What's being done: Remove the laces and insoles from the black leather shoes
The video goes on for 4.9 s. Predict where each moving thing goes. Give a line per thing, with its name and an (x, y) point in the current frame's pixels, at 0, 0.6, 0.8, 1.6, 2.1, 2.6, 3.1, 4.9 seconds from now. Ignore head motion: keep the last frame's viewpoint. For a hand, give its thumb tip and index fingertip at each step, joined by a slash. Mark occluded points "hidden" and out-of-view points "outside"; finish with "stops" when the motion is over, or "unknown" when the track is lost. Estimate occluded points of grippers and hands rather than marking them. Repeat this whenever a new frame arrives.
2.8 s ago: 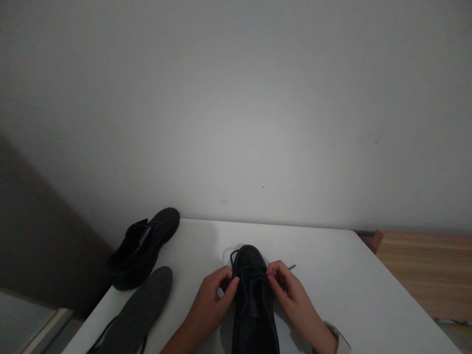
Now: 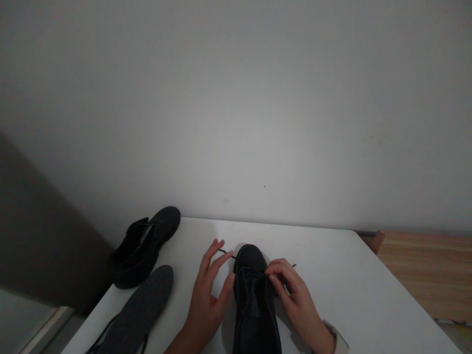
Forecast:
black shoelace: (255, 271) (260, 266) (272, 260) (278, 256) (274, 261) (275, 263) (275, 263) (296, 259)
left hand: (228, 273)/(232, 254) (249, 300)/(259, 294) (247, 299)/(257, 296) (245, 300)/(251, 277) (249, 300)/(236, 255) (249, 300)/(239, 256) (250, 300)/(241, 257) unknown
right hand: (271, 273)/(265, 279) (285, 267)/(278, 270) (297, 259)/(293, 260) (296, 261)/(294, 257) (273, 274)/(269, 269) (271, 275)/(275, 284) (271, 277)/(273, 286) (342, 256)/(336, 261)

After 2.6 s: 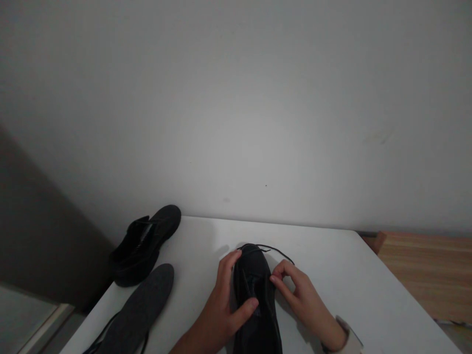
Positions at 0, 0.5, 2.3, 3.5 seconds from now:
black shoelace: (276, 263) (276, 262) (297, 259) (276, 273)
right hand: (272, 274)/(275, 284) (272, 277)/(273, 285) (343, 256)/(337, 261) (259, 318)/(260, 326)

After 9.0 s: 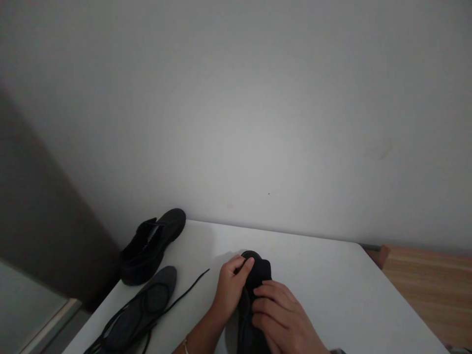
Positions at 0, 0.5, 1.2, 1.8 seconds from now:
right hand: (257, 320)/(244, 326) (239, 326)/(252, 344) (245, 331)/(251, 338) (251, 350)/(250, 351)

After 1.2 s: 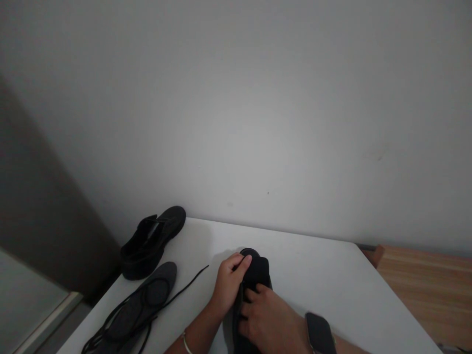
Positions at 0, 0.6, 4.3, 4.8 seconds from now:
black leather shoe: (251, 304) (252, 303) (254, 310) (240, 294)
left hand: (251, 256)/(249, 273) (251, 255)/(248, 273) (236, 250)/(240, 254) unknown
right hand: (242, 325)/(248, 332) (248, 342)/(247, 343) unknown

